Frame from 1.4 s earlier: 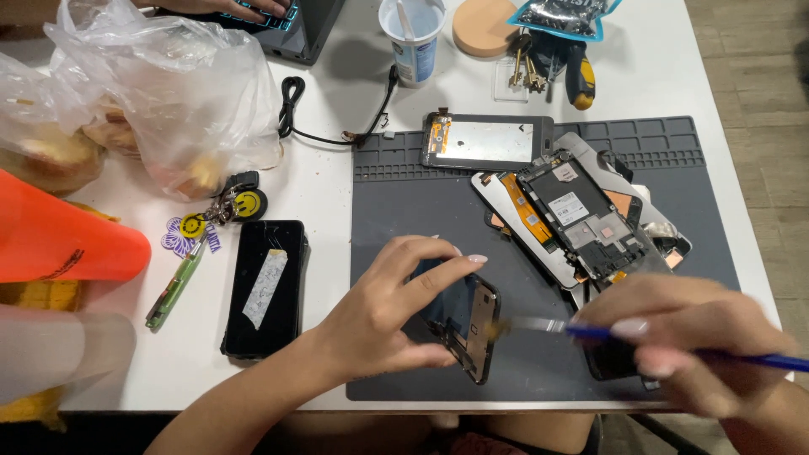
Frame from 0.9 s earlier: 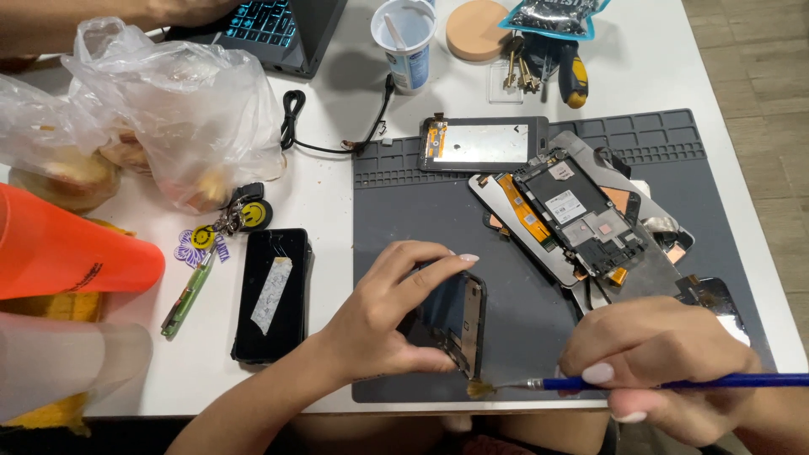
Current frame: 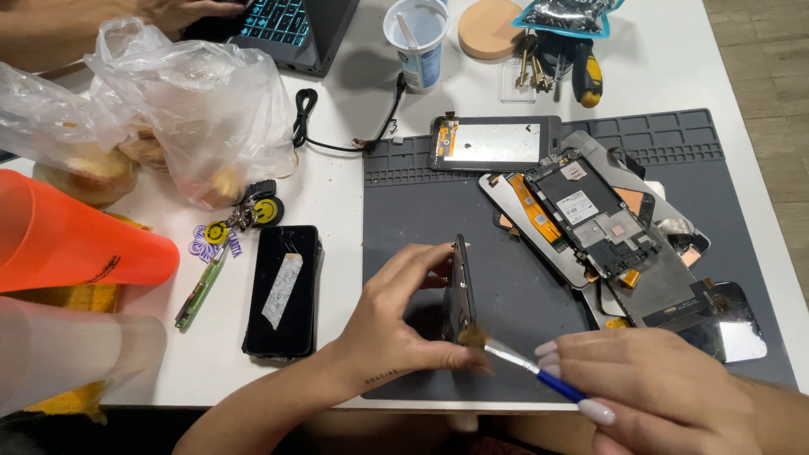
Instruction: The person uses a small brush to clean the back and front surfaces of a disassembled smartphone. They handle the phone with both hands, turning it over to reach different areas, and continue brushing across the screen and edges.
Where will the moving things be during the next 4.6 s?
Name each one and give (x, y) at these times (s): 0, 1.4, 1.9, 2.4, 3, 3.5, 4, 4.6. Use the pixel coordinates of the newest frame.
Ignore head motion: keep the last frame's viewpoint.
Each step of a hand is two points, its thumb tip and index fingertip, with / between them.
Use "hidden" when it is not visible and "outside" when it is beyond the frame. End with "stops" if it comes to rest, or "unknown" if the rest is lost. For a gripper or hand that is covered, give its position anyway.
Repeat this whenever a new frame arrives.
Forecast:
black smartphone screen assembly: (460, 297) (424, 267) (409, 265) (407, 268) (446, 300) (456, 317) (450, 319) (443, 310)
small blue-handled brush: (607, 413) (573, 408) (566, 396) (585, 383) (598, 343) (600, 353) (603, 348) (571, 356)
left hand: (481, 366)/(459, 246) (430, 261)/(424, 217) (386, 224)/(427, 221) (379, 221)/(441, 224) (432, 300)/(478, 252) (443, 299)/(493, 308) (436, 288)/(497, 284) (427, 273)/(489, 274)
right hand: (598, 425)/(560, 372) (519, 397)/(518, 386) (541, 407)/(528, 382) (531, 367)/(531, 358) (567, 352)/(570, 321) (548, 349)/(540, 326) (545, 331)/(546, 313) (522, 348)/(517, 331)

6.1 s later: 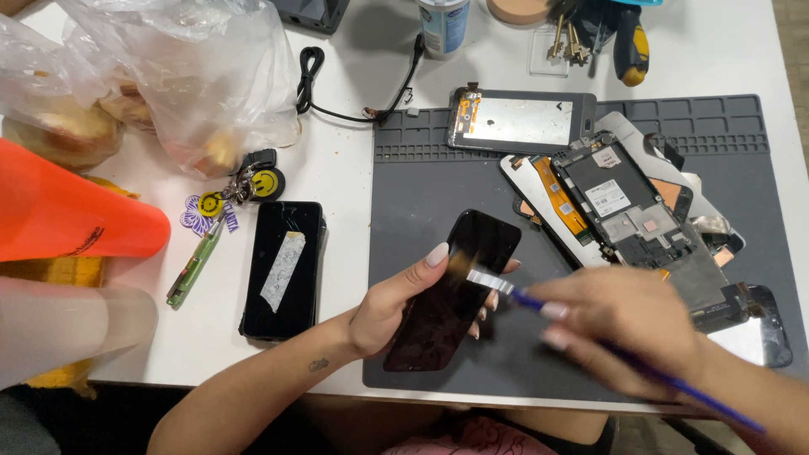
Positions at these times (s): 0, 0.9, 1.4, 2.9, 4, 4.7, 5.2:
black smartphone screen assembly: (453, 291) (458, 288) (455, 283) (452, 274) stops
small blue-handled brush: (604, 344) (591, 370) (572, 409) (568, 408) (570, 355) (579, 392) (585, 364)
left hand: (442, 252)/(509, 261) (445, 248)/(510, 263) (432, 236)/(502, 257) (430, 230)/(496, 245) stops
right hand: (550, 331)/(551, 316) (520, 360)/(491, 328) (500, 402)/(506, 389) (497, 392)/(513, 386) (517, 343)/(517, 344) (505, 387)/(518, 381) (522, 365)/(531, 363)

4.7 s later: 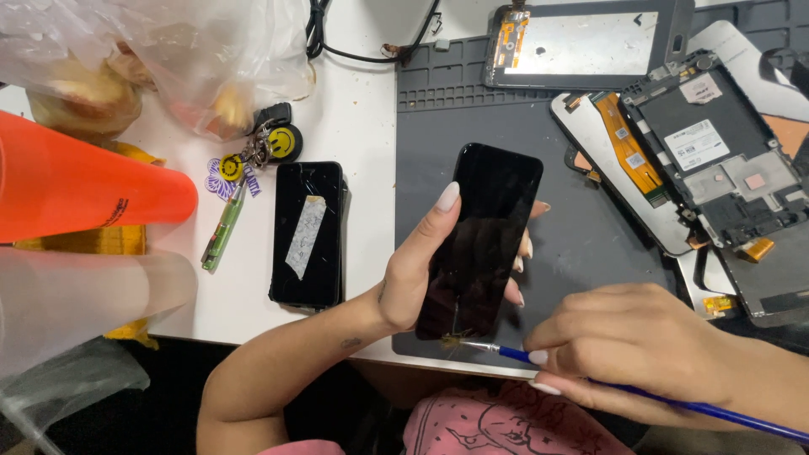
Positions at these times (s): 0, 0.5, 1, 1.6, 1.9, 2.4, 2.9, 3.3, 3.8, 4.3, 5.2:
black smartphone screen assembly: (479, 244) (480, 245) (472, 243) (467, 239) (466, 236) (463, 238) (466, 238) (465, 236) stops
small blue-handled brush: (632, 392) (644, 361) (631, 377) (643, 366) (645, 350) (671, 367) (667, 378) (677, 377) (679, 355) (687, 352) (685, 341)
left hand: (448, 189)/(541, 209) (449, 194)/(541, 211) (441, 187)/(538, 209) (435, 187)/(531, 203) (432, 181)/(529, 200) (423, 183)/(526, 198) (427, 187)/(525, 196) (422, 182)/(526, 196) (421, 184)/(528, 199) (418, 180)/(526, 196) (419, 180)/(530, 201)
right hand: (539, 378)/(556, 371) (562, 356)/(573, 352) (548, 368)/(571, 365) (556, 360)/(579, 359) (560, 343)/(574, 341) (576, 352)/(612, 357) (574, 350)/(593, 351) (577, 348)/(609, 350) (595, 339)/(604, 335) (597, 330)/(624, 333) (611, 315)/(639, 327)

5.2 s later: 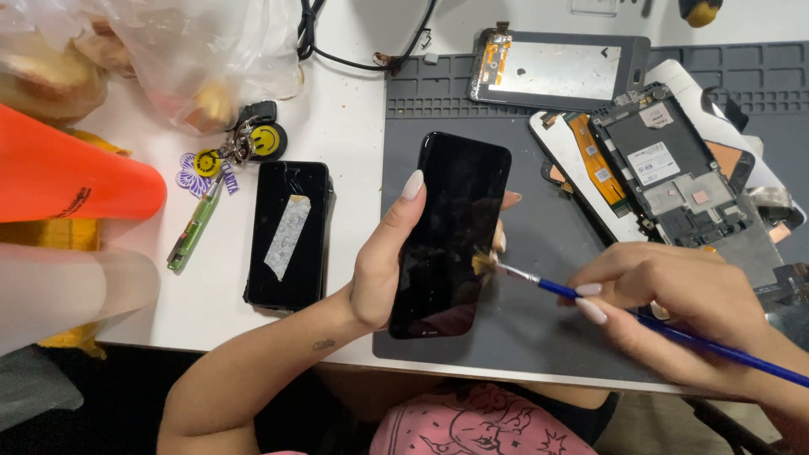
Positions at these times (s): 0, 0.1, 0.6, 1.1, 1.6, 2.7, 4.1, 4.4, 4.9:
black smartphone screen assembly: (450, 235) (450, 236) (446, 236) (454, 242) (456, 248) (461, 254) (461, 254) (463, 257) (470, 268)
small blue-handled brush: (651, 324) (641, 357) (638, 360) (655, 358) (664, 350) (675, 318) (659, 345) (655, 335) (645, 369)
left hand: (414, 174)/(514, 201) (415, 176)/(512, 203) (414, 177)/(514, 207) (424, 184)/(518, 215) (431, 191)/(521, 220) (439, 196)/(526, 230) (443, 200)/(522, 223) (446, 203)/(525, 226) (454, 216)/(530, 240)
right hand: (587, 303)/(611, 313) (566, 347)/(588, 349) (565, 351)/(580, 353) (567, 339)/(590, 342) (578, 338)/(604, 338) (603, 288)/(623, 297) (572, 318)/(579, 319) (578, 310)/(584, 311) (562, 354)/(570, 348)

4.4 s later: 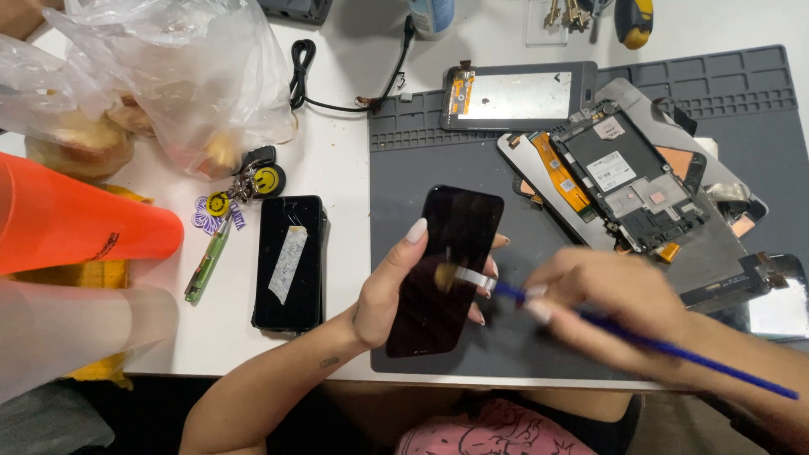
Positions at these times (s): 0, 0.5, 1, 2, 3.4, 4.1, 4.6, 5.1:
black smartphone screen assembly: (444, 272) (450, 282) (453, 286) (453, 286) (437, 279) stops
small blue-handled brush: (613, 329) (606, 361) (644, 321) (639, 325) (669, 308) (644, 328) (669, 281) (660, 317)
left hand: (422, 224)/(499, 239) (430, 235)/(506, 252) (434, 238)/(510, 259) (431, 235)/(502, 283) (411, 222)/(497, 244) (403, 221)/(493, 238) (408, 226)/(496, 239) (411, 229)/(494, 237)
right hand: (542, 311)/(550, 312) (529, 352)/(540, 347) (573, 289)/(594, 294) (567, 297)/(577, 299) (590, 273)/(606, 280) (569, 301)/(588, 311) (608, 239)/(626, 245) (596, 288)/(606, 293)

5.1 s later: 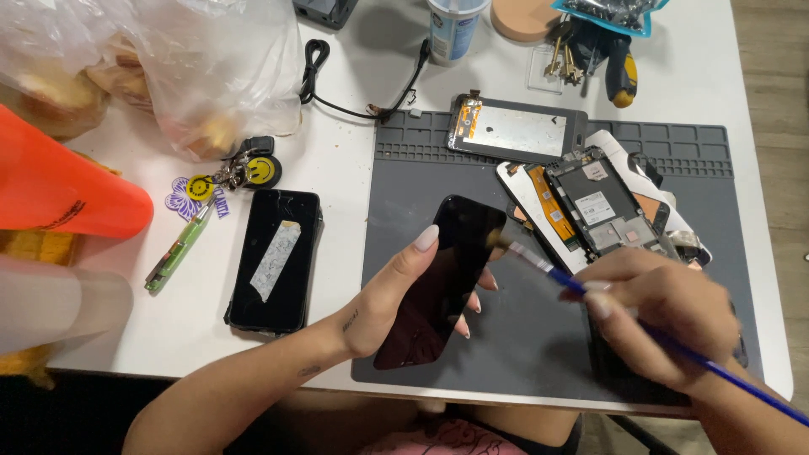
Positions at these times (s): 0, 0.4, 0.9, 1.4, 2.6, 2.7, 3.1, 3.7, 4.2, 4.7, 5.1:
black smartphone screen assembly: (440, 282) (455, 291) (459, 301) (464, 304) (454, 302) (451, 296) (455, 299) (456, 301) (459, 300) (449, 285) (454, 292)
small blue-handled brush: (655, 334) (602, 335) (604, 351) (614, 362) (674, 333) (678, 336) (655, 341) (681, 337) (633, 356) (596, 356) (607, 339)
left hand: (428, 233)/(498, 251) (439, 250)/(501, 251) (437, 247)/(507, 264) (446, 256)/(510, 266) (440, 245)/(509, 274) (434, 239)/(504, 266) (440, 246)/(503, 283) (444, 247)/(513, 283) (444, 249)/(514, 275) (424, 224)/(508, 257) (435, 235)/(509, 265)
right hand: (598, 304)/(605, 310) (557, 313)/(571, 318) (557, 320)/(551, 321) (563, 328)/(555, 335) (599, 287)/(610, 304) (596, 292)/(609, 315) (576, 310)/(581, 315) (605, 302)/(616, 325) (566, 325)/(579, 334) (526, 333)/(542, 338) (537, 317)/(543, 320)

